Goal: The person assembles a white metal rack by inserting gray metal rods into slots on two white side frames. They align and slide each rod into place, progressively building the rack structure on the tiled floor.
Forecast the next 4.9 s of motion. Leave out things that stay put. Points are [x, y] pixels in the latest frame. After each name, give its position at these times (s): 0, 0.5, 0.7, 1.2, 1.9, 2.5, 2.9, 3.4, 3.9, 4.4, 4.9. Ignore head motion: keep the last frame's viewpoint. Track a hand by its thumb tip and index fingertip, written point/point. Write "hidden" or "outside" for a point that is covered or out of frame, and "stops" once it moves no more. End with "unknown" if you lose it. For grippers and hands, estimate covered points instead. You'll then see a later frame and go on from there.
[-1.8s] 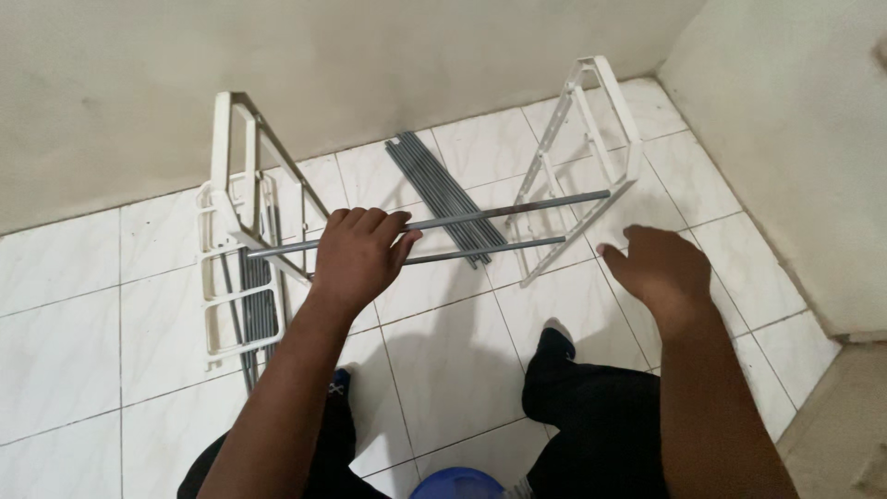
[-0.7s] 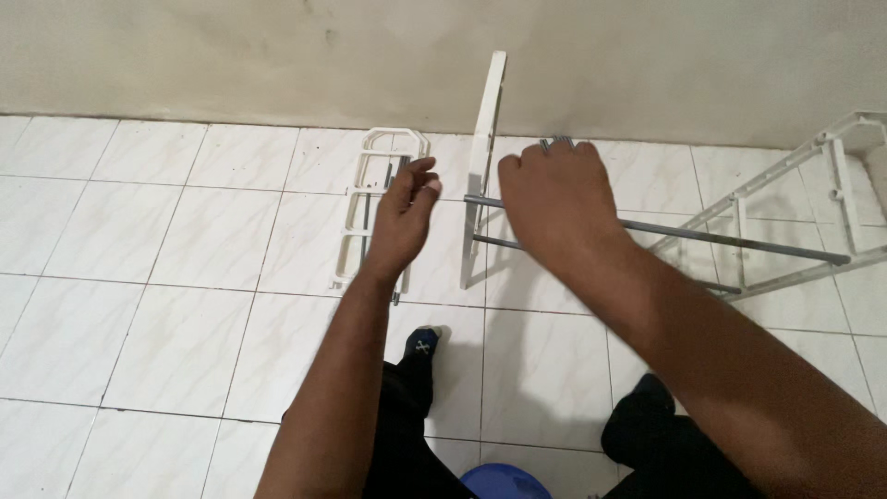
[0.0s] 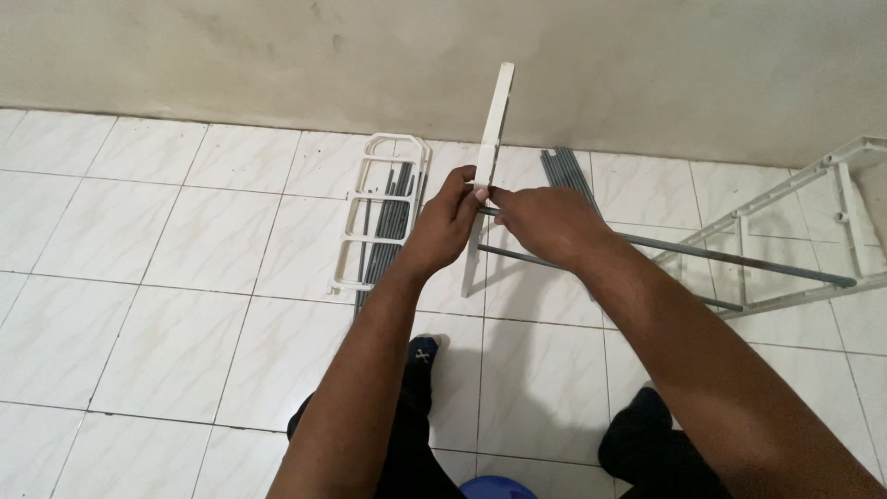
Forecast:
white ladder-shaped side frame: [488, 173] [490, 176] [489, 177] [489, 178] [488, 177] [488, 175] [493, 177] [502, 179] [503, 186] [487, 189] [490, 178]
white ladder-shaped side frame: [783, 236] [783, 236] [783, 236] [783, 236] [783, 236] [783, 236] [783, 236] [783, 236] [856, 260] [846, 259] [846, 258]
gray metal rod: [665, 247] [677, 242] [678, 244] [674, 244] [671, 242] [673, 241] [678, 245] [677, 253] [670, 249] [644, 256] [636, 264]
gray metal rod: [607, 277] [607, 277] [607, 277] [607, 277] [607, 277] [607, 277] [607, 277] [607, 277] [622, 286] stops
left hand: [483, 191]/[478, 175] [482, 195]/[482, 177] [481, 195]/[483, 179] [483, 194]/[486, 181] [481, 194]/[488, 178] [481, 192]/[489, 182] [486, 195]/[489, 180] [501, 196]/[499, 180] [498, 194]/[481, 167] [471, 173]/[492, 180] [473, 170]/[493, 185]
right hand: [504, 218]/[511, 215] [527, 209]/[497, 191] [526, 209]/[494, 194] [514, 215]/[509, 211] [512, 212]/[505, 206] [506, 215]/[502, 206] [504, 214]/[502, 209] [503, 207]/[505, 216] [662, 243]/[689, 215] [723, 294]/[759, 278] [717, 295]/[763, 312]

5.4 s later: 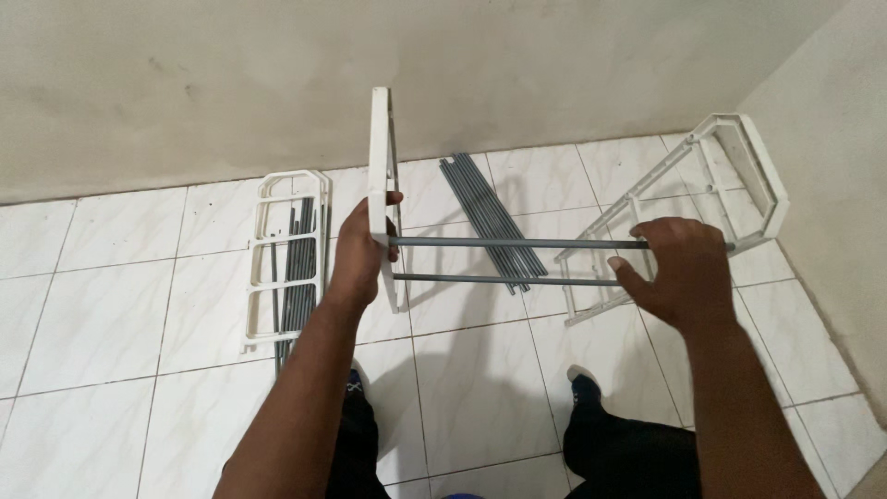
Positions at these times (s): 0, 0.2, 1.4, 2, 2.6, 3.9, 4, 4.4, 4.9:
white ladder-shaped side frame: [384, 197] [409, 191] [389, 185] [389, 182] [411, 180] [385, 174] [383, 176] [384, 180] [380, 183]
white ladder-shaped side frame: [682, 211] [703, 209] [706, 210] [705, 211] [694, 216] [682, 217] [681, 217] [684, 216] [675, 215]
gray metal rod: [557, 244] [583, 246] [561, 238] [508, 215] [533, 226] [527, 236] stops
gray metal rod: [520, 280] [535, 282] [527, 275] [522, 264] [543, 273] [522, 276] stops
left hand: [379, 212]/[399, 201] [401, 212]/[424, 202] [371, 194]/[405, 192] [322, 170]/[360, 159] [383, 181]/[381, 171] [475, 240]/[463, 215] [473, 237]/[459, 223] [471, 234]/[454, 232] [496, 284]/[485, 277]
right hand: [611, 260]/[637, 237] [545, 267]/[551, 237] [577, 242]/[592, 213] [705, 268]/[741, 245] [719, 261]/[737, 248] [616, 256]/[640, 247] [613, 257]/[641, 256] [613, 256]/[648, 271] [601, 272]/[622, 269]

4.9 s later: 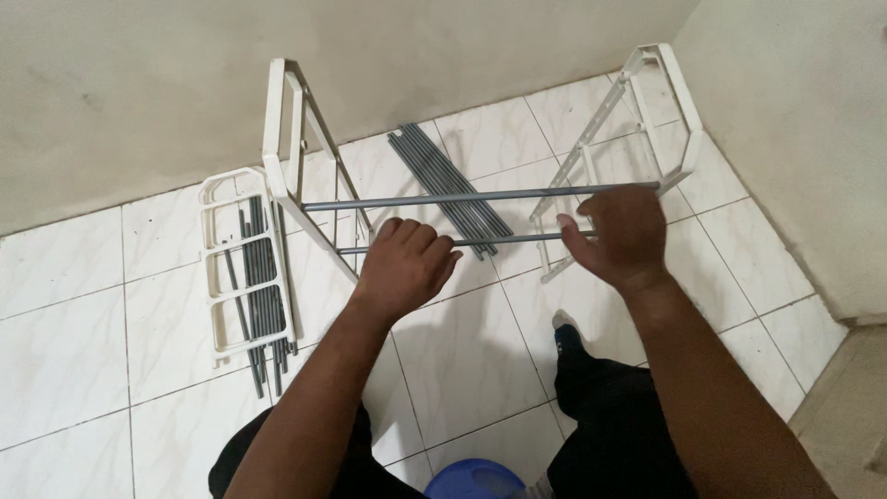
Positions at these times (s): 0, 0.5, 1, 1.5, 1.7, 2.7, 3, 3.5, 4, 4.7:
white ladder-shaped side frame: [626, 152] [631, 146] [626, 146] [615, 138] [610, 144] [613, 145] [609, 141] [563, 153] stops
left hand: [454, 255]/[442, 249] [403, 256]/[391, 247] [396, 250]/[380, 251] [390, 247]/[375, 242] [391, 256]/[380, 235] [363, 269]/[340, 253] [364, 278]/[325, 251] [373, 297]/[343, 282] [364, 272]/[339, 266] [361, 280]/[332, 268]
right hand: [559, 224]/[579, 217] [549, 261]/[553, 225] [569, 238]/[571, 243] [565, 231]/[562, 214] [561, 236]/[566, 211] [545, 238]/[549, 236] [528, 240]/[538, 232] [517, 294]/[522, 284] [484, 295]/[485, 271] [491, 282]/[494, 282]

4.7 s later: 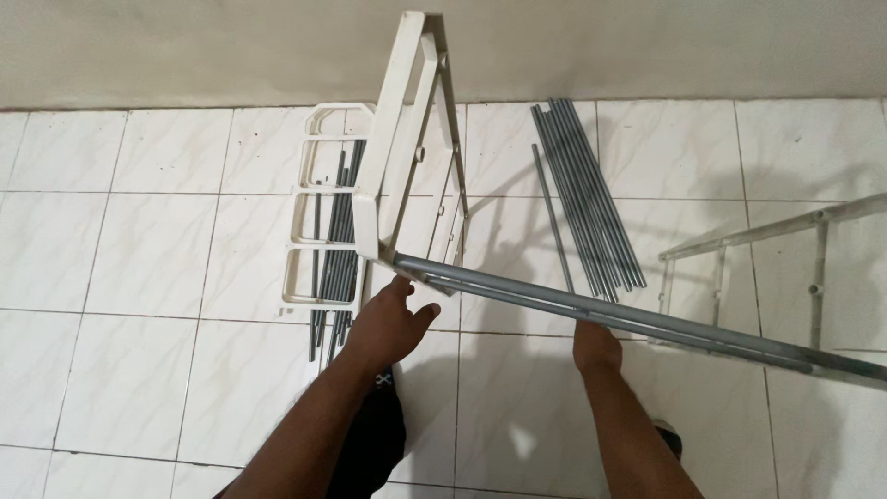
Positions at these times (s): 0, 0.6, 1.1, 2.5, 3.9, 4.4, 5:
white ladder-shaped side frame: [416, 164] [414, 170] [427, 161] [491, 406] outside outside outside
white ladder-shaped side frame: [790, 291] [790, 291] outside outside outside outside [592, 85]
gray metal rod: [635, 316] [635, 316] [686, 314] [696, 101] [448, 420] [526, 368] [531, 351]
gray metal rod: [607, 320] [607, 320] [606, 316] [754, 295] hidden [634, 285] [621, 306]
gray metal rod: [557, 236] [561, 259] [574, 305] outside [616, 189] [583, 160] [539, 236]
left hand: [437, 309]/[408, 277] [435, 306]/[405, 274] [532, 325]/[526, 308] [457, 213]/[461, 200] [498, 248]/[420, 160] [432, 221]/[404, 215] [463, 263]/[451, 254]
right hand: [584, 327]/[588, 325] [585, 347]/[596, 335] [608, 351]/[608, 363] [800, 243]/[763, 257] [596, 285]/[605, 295] [622, 284]/[631, 281] [610, 312]/[619, 301]

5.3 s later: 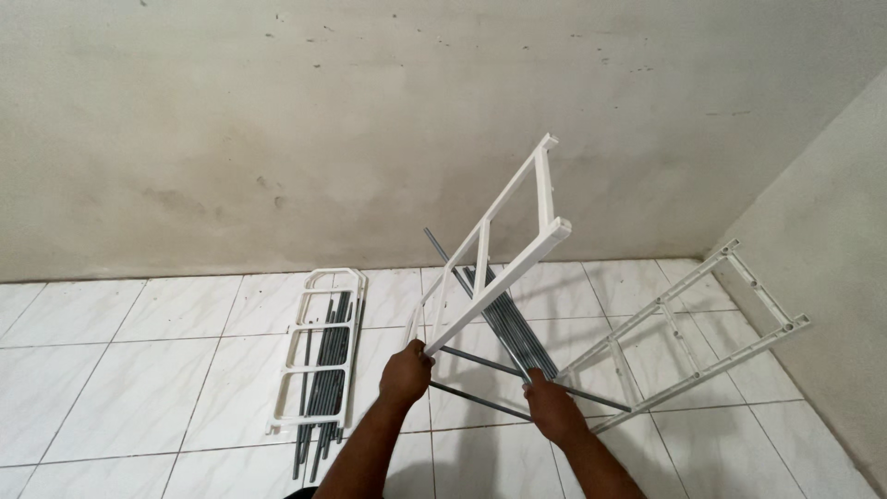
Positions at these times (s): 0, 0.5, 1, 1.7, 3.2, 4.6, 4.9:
white ladder-shaped side frame: [679, 347] [669, 358] [673, 378] [650, 366] stops
white ladder-shaped side frame: [488, 256] [469, 262] [462, 278] [416, 289] [391, 293] stops
gray metal rod: [485, 402] [489, 415] [481, 419] [474, 433] stops
gray metal rod: [534, 377] [529, 393] [520, 406] [487, 416] stops
gray metal rod: [480, 308] [470, 316] [463, 330] [505, 323] [501, 344] [531, 368] [530, 369]
left hand: [431, 359]/[423, 351] [443, 358]/[425, 355] [444, 338]/[430, 333] [412, 350]/[410, 349] [385, 347]/[379, 343] stops
right hand: [526, 387]/[531, 385] [511, 399]/[515, 386] [504, 410]/[506, 398] [560, 387]/[558, 389] [568, 389]/[576, 393] [594, 387]/[611, 394] [596, 387]/[614, 396]

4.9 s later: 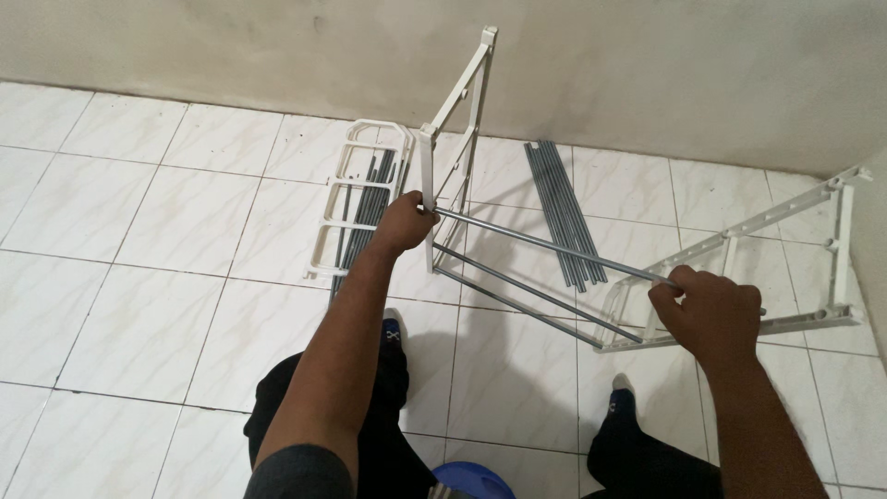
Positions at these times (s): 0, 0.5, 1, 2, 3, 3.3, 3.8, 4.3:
white ladder-shaped side frame: [741, 270] [741, 270] [741, 270] [741, 270] [750, 280] [740, 279] [705, 268] [711, 275]
white ladder-shaped side frame: [455, 155] [446, 152] [446, 152] [448, 151] [448, 155] [440, 147] stops
gray metal rod: [589, 258] [566, 260] [551, 268] [554, 268] [554, 276] [548, 268] [542, 257] [541, 260]
left hand: [437, 216]/[431, 209] [432, 216]/[427, 208] [429, 215]/[421, 209] [429, 213]/[424, 209] [522, 262]/[512, 259] [521, 255]/[511, 251] [510, 244]/[502, 241] [509, 246]/[501, 242]
right hand: [662, 287]/[678, 299] [629, 290]/[652, 306] [613, 298]/[630, 321] [603, 299]/[613, 310] [622, 297]/[629, 280] [677, 360]/[686, 377] [687, 339]/[709, 304] [676, 333]/[680, 315]

